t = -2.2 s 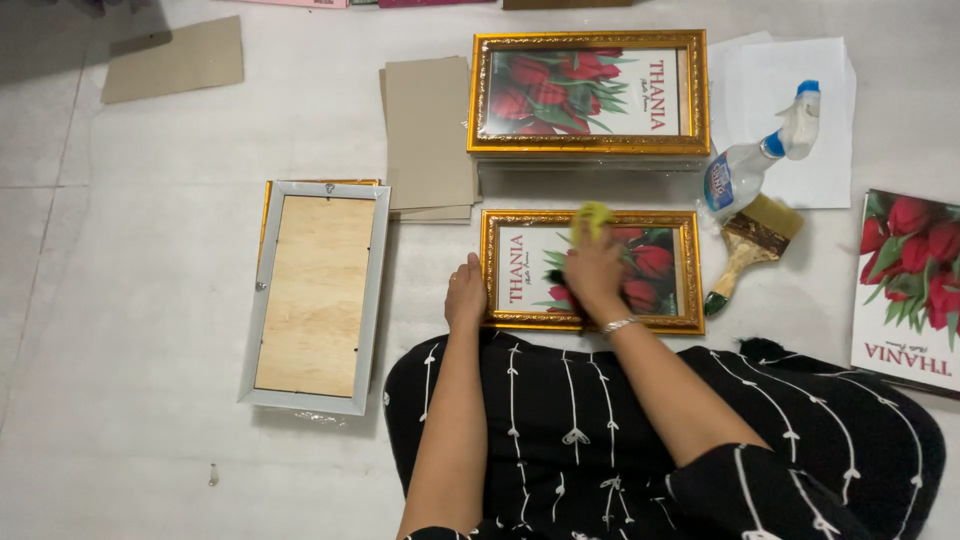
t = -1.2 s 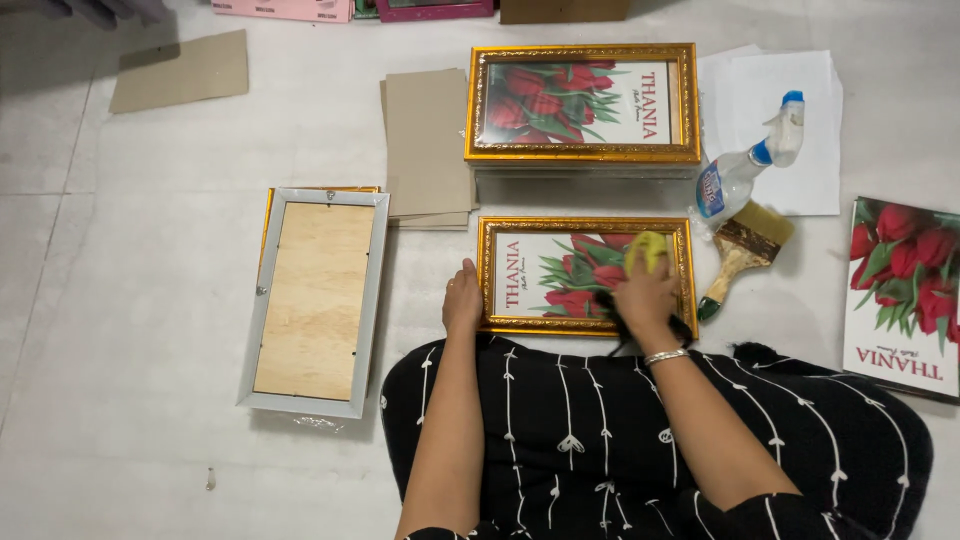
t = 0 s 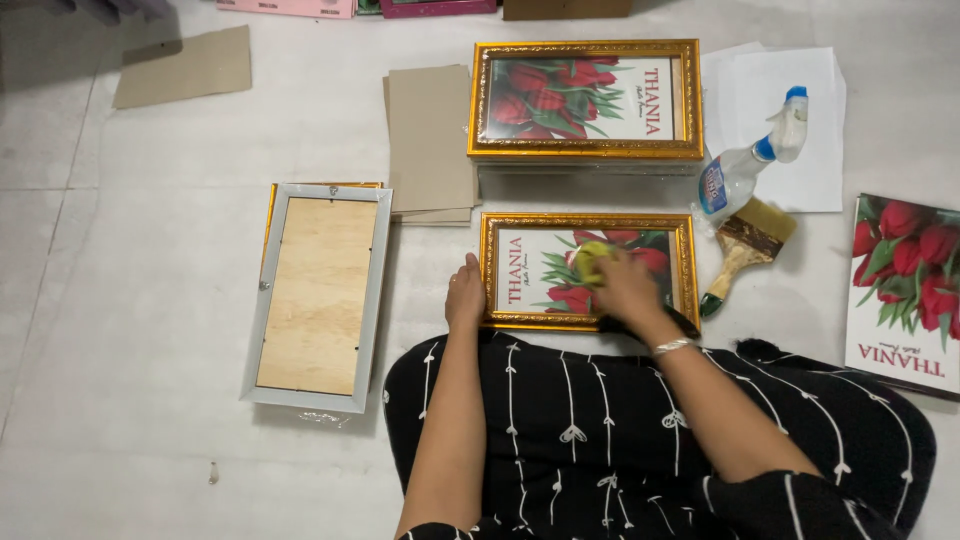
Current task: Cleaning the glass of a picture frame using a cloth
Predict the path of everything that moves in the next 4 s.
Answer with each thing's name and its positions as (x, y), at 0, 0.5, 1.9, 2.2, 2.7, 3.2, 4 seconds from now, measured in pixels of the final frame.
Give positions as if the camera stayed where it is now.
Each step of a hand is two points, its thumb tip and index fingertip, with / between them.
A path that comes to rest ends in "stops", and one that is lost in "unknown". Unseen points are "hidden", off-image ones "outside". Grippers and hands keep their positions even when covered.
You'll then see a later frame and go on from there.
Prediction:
yellow and black cloth: (595, 266) (541, 297) (634, 302) (617, 302) (502, 310) (671, 310) (522, 283)
right hand: (600, 292)/(595, 269) (559, 311)/(539, 290) (655, 310)/(629, 293) (635, 317)/(616, 298) (521, 321)/(503, 307) (694, 313)/(672, 304) (536, 307)/(518, 276)

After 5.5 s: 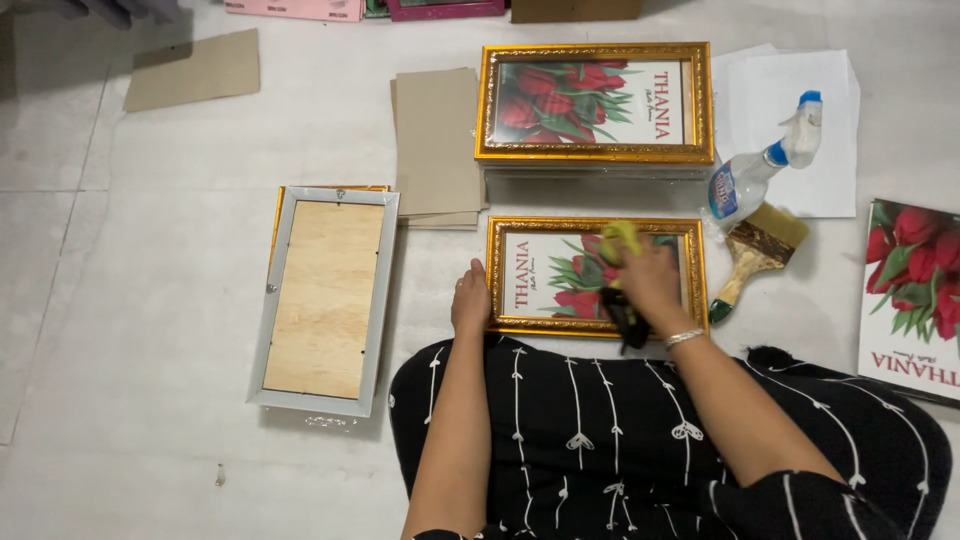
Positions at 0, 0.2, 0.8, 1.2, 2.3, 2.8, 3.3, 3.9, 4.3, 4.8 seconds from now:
yellow and black cloth: (619, 249) (677, 243) (523, 238) (548, 228) (531, 226) (565, 257) (697, 274) (523, 262) (539, 283) (629, 282)
right hand: (626, 271)/(619, 249) (674, 260)/(678, 228) (525, 258)/(516, 230) (554, 239)/(539, 214) (532, 248)/(522, 217) (569, 277)/(558, 249) (684, 274)/(710, 256) (521, 289)/(515, 253) (561, 301)/(538, 274) (637, 303)/(643, 273)

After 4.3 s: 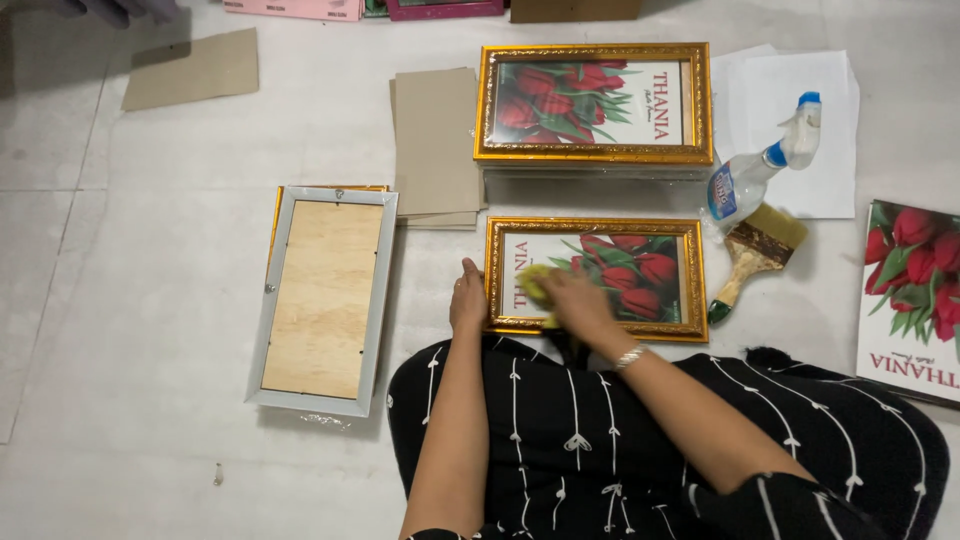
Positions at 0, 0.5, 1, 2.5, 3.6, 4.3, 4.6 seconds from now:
yellow and black cloth: (538, 285) (628, 283) (496, 282) (508, 301) (562, 318) (636, 326) (565, 321)
right hand: (560, 303)/(537, 276) (636, 305)/(642, 274) (508, 313)/(496, 288) (531, 319)/(511, 300) (507, 327)/(488, 321) (658, 340)/(634, 325) (581, 326)/(564, 320)

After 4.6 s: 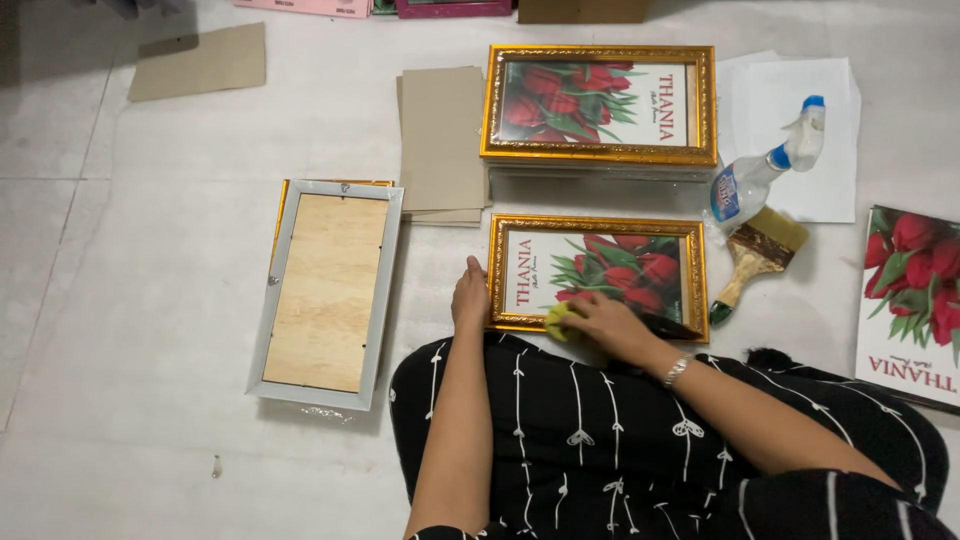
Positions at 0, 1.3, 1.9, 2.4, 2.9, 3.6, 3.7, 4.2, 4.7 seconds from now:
yellow and black cloth: (564, 320) (684, 315) (508, 290) (552, 275) (680, 264) (495, 252) (510, 249) (682, 240) (579, 236)
right hand: (580, 324)/(564, 319) (698, 325)/(677, 305) (521, 308)/(507, 285) (558, 293)/(549, 266) (674, 276)/(688, 252) (495, 267)/(485, 248) (515, 258)/(503, 240) (685, 252)/(688, 226) (570, 247)/(578, 222)

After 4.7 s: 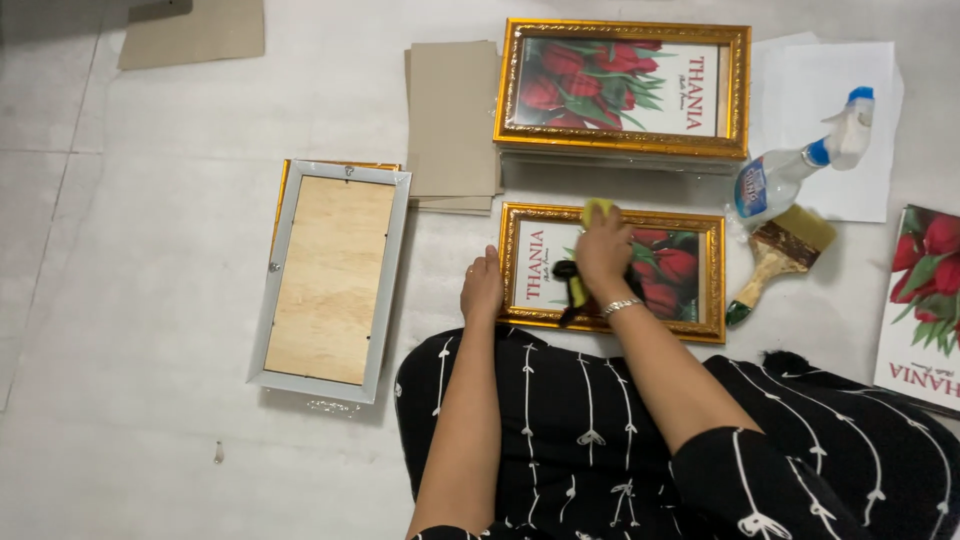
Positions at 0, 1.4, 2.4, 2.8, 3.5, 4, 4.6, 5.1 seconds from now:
yellow and black cloth: (597, 224) (708, 254) (505, 255) (649, 255) (602, 255) (503, 257) (701, 267) (645, 266)
right hand: (586, 235)/(597, 209) (699, 252)/(726, 237) (517, 284)/(495, 255) (644, 283)/(645, 248) (593, 281)/(597, 246) (522, 285)/(497, 261) (696, 288)/(707, 258) (633, 290)/(643, 253)

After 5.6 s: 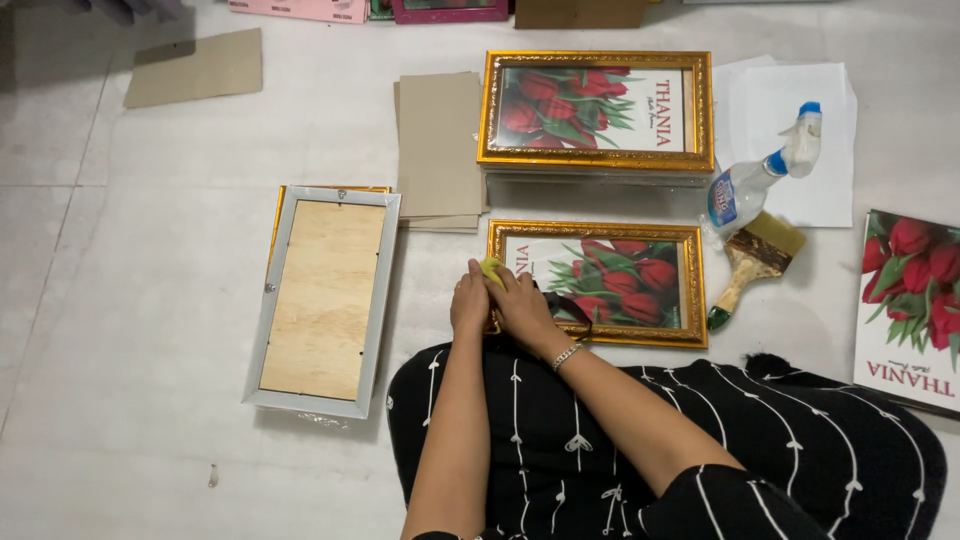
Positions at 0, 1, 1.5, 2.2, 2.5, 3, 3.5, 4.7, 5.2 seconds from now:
yellow and black cloth: (494, 276) (674, 280) (523, 279) (606, 305) (666, 312) (506, 311) (503, 316) (610, 316) (494, 289)
right hand: (502, 307)/(485, 280) (665, 302)/(679, 274) (524, 298)/(516, 272) (632, 326)/(606, 301) (683, 324)/(665, 305) (524, 329)/(508, 307) (518, 330)/(501, 329) (620, 331)/(610, 316) (497, 313)/(489, 296)

